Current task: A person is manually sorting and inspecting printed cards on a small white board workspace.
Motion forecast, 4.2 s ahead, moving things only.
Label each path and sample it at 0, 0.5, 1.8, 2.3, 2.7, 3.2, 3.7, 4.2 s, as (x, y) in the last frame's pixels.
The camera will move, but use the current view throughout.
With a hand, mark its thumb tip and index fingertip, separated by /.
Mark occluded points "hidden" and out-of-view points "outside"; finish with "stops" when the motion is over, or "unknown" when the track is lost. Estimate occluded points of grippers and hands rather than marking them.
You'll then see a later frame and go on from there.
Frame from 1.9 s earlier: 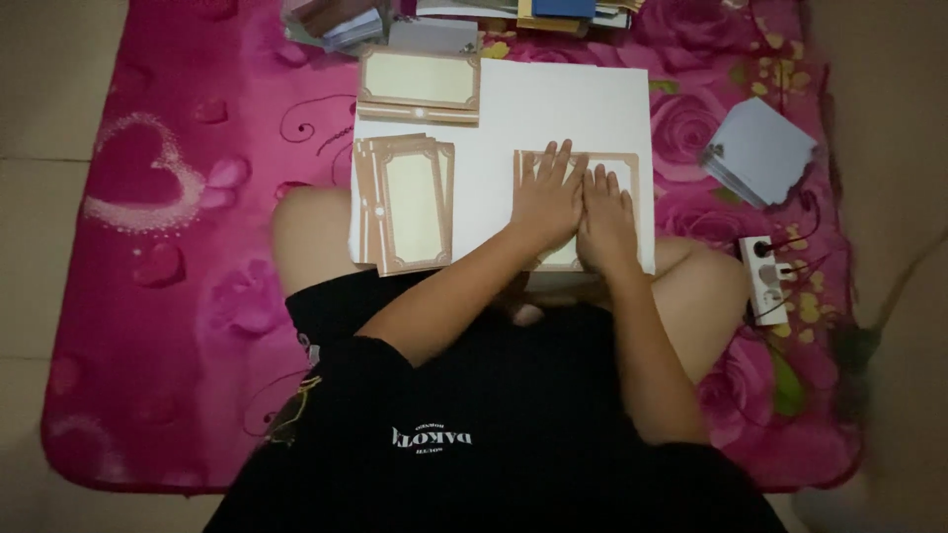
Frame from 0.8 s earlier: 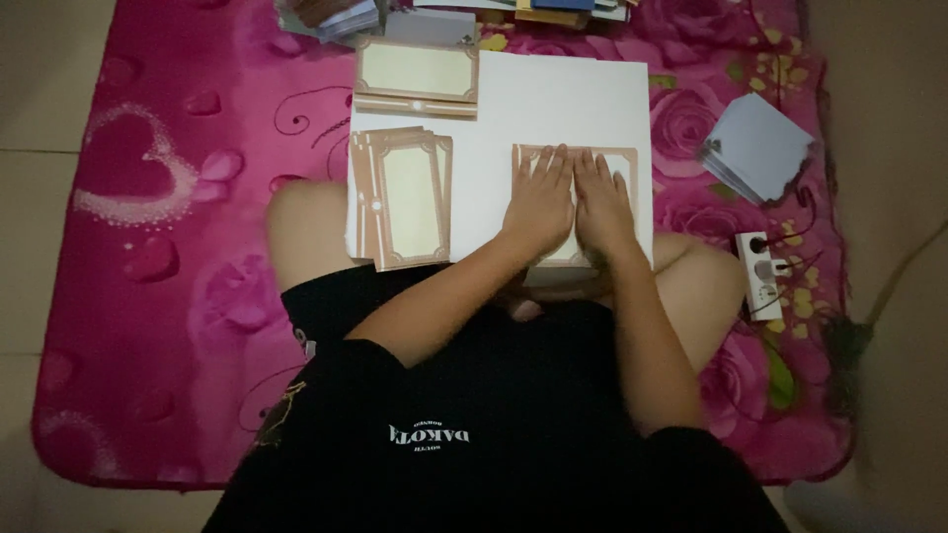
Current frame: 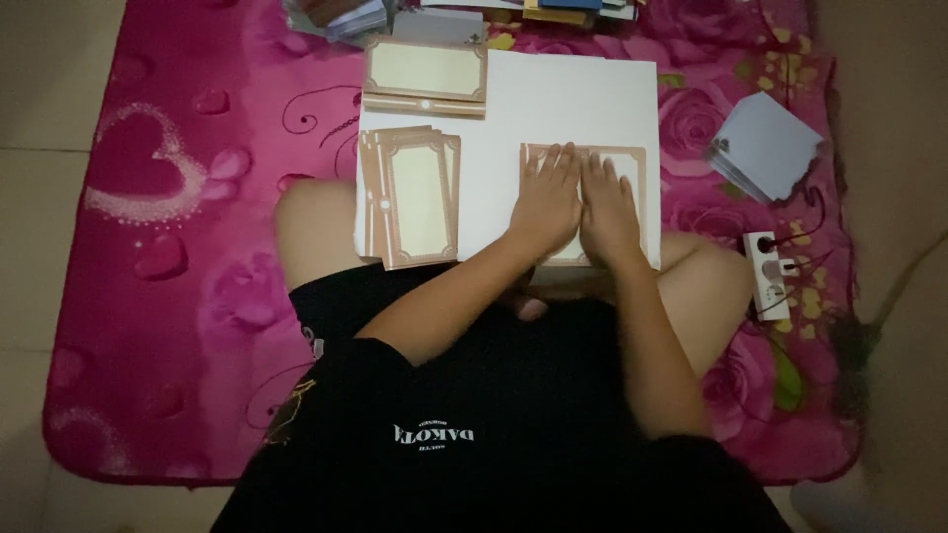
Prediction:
right hand: (589, 201)/(584, 160) (590, 182)/(590, 148) (588, 195)/(591, 160) (589, 233)/(591, 194) (587, 227)/(592, 189) (588, 181)/(592, 146) (590, 204)/(590, 166) (585, 236)/(591, 198)

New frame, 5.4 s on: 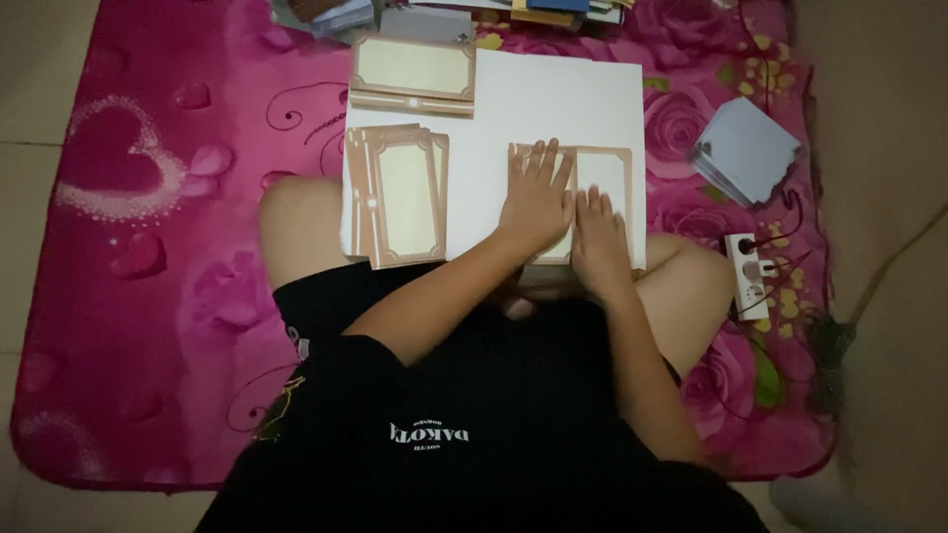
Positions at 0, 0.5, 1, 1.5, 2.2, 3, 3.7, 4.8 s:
right hand: (578, 228)/(582, 192) (582, 241)/(583, 203) (577, 208)/(579, 170) (572, 189)/(579, 155) (578, 180)/(578, 148) (584, 210)/(585, 171) (582, 225)/(585, 190) (581, 194)/(582, 158)

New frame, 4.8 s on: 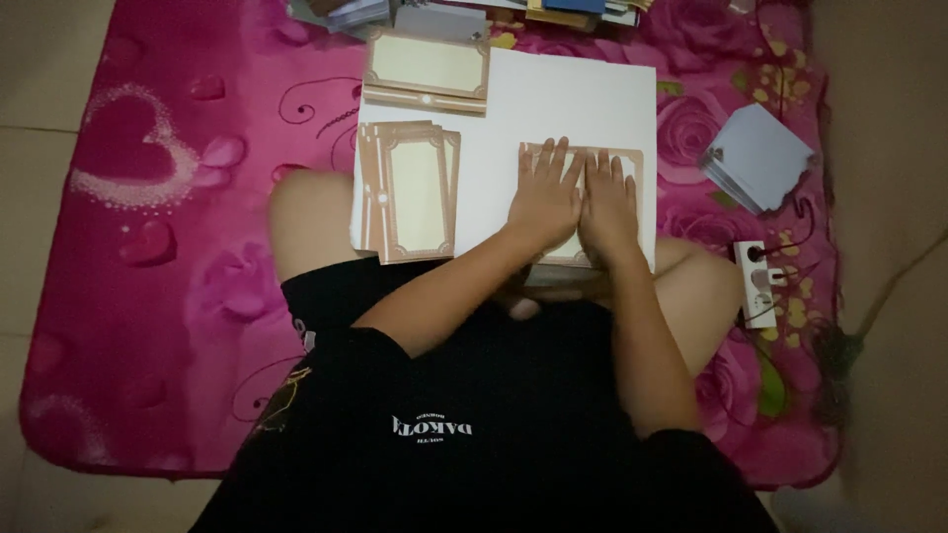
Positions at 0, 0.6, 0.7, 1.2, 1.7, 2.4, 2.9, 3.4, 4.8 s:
right hand: (589, 193)/(590, 157) (590, 186)/(594, 154) (589, 180)/(591, 147) (586, 205)/(591, 173) (589, 213)/(593, 181) (590, 204)/(588, 171) (588, 233)/(587, 195) (589, 214)/(590, 176) (589, 236)/(582, 197)

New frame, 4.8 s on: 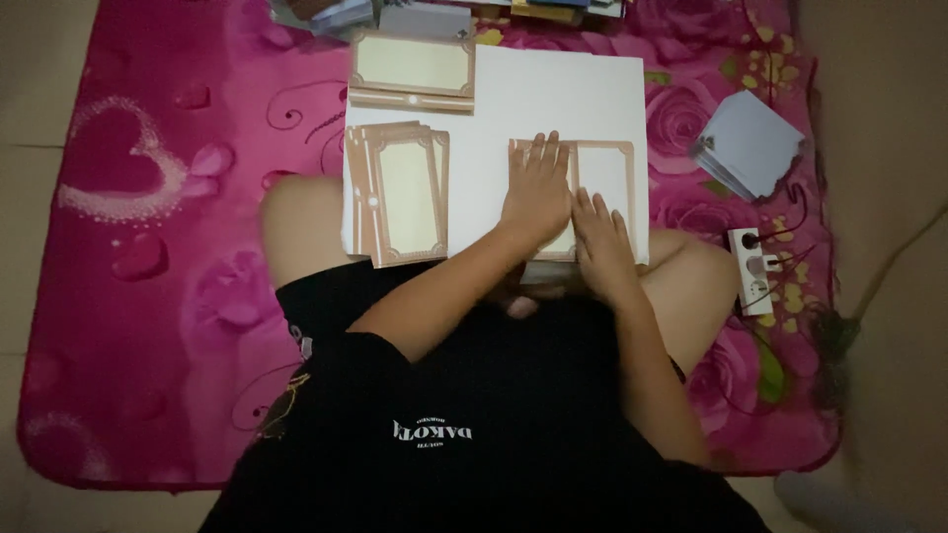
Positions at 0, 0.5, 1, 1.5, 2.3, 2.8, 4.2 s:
right hand: (580, 235)/(572, 195) (584, 207)/(583, 171) (580, 190)/(581, 153) (575, 192)/(580, 160) (581, 184)/(571, 149) (581, 195)/(579, 159) (581, 198)/(582, 160)

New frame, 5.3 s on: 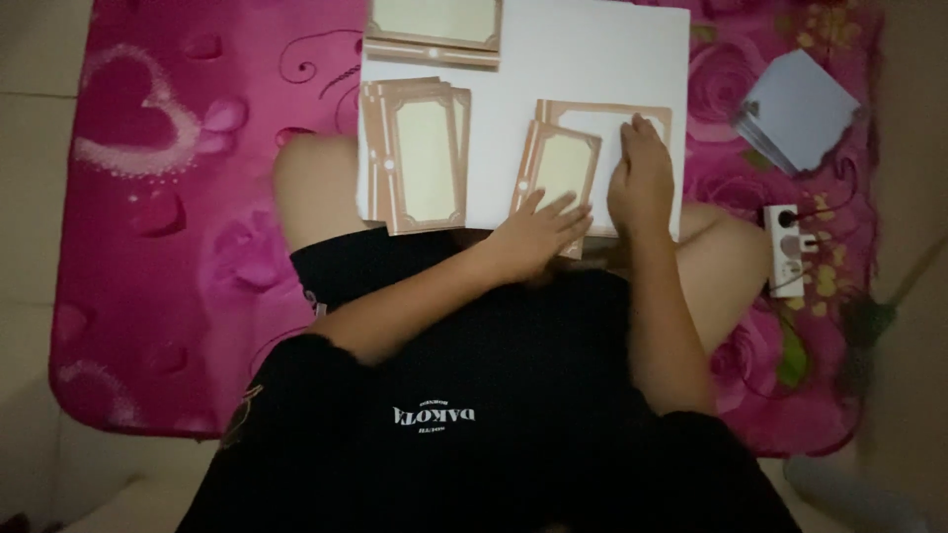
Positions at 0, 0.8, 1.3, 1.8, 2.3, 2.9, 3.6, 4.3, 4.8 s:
brown-bordered cream folding card: (555, 188) (437, 155) stops
brown-bordered cream folding card: (604, 170) (604, 170) (604, 157) (578, 154) (568, 169) (574, 171) (569, 172) (566, 165) (571, 172)
left hand: (555, 262)/(590, 218) (590, 195)/(607, 161) (616, 179)/(614, 145) (575, 143)/(554, 86) (586, 170)/(600, 126) (582, 168)/(587, 120) (581, 167)/(587, 123) (590, 162)/(588, 120) (601, 144)/(608, 105)
right hand: (629, 158)/(624, 126) (635, 188)/(669, 170) (650, 186)/(670, 166) (602, 212)/(603, 189) (604, 229)/(597, 183) (608, 222)/(603, 177) (610, 212)/(605, 169) (604, 204)/(600, 160) (611, 210)/(611, 166)

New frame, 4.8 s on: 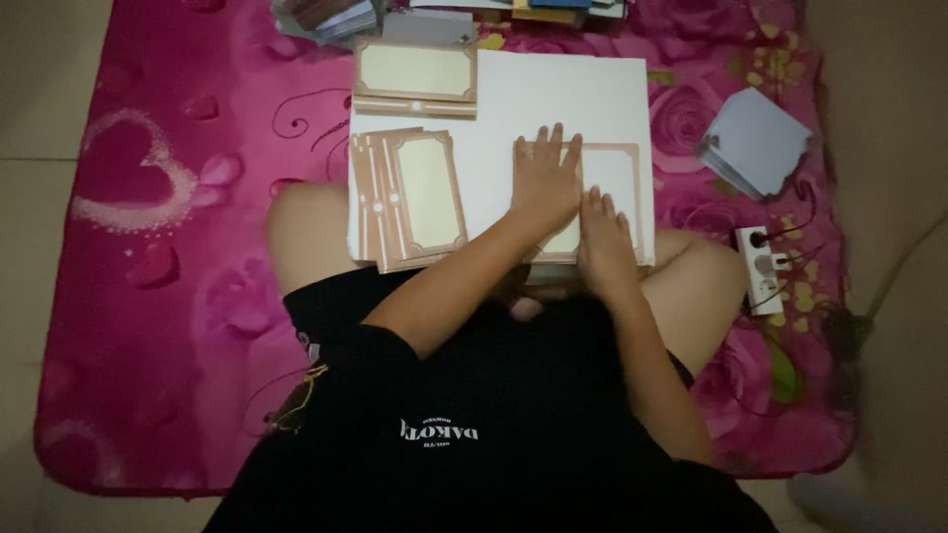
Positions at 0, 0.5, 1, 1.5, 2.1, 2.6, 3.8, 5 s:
brown-bordered cream folding card: (550, 200) (547, 198) (546, 199) (549, 200) (550, 201) (552, 197) (434, 189) (415, 196)
left hand: (575, 173)/(579, 139) (571, 174)/(568, 138) (564, 174)/(573, 139) (568, 174)/(576, 139) (572, 174)/(572, 138) (574, 188)/(574, 149) (466, 232)/(485, 206) (603, 209)/(591, 177)
right hand: (590, 234)/(587, 193) (581, 180)/(582, 151) (578, 210)/(580, 175) (584, 234)/(576, 197) (586, 219)/(585, 184) (585, 226)/(583, 189) (610, 174)/(609, 147) (618, 227)/(631, 204)

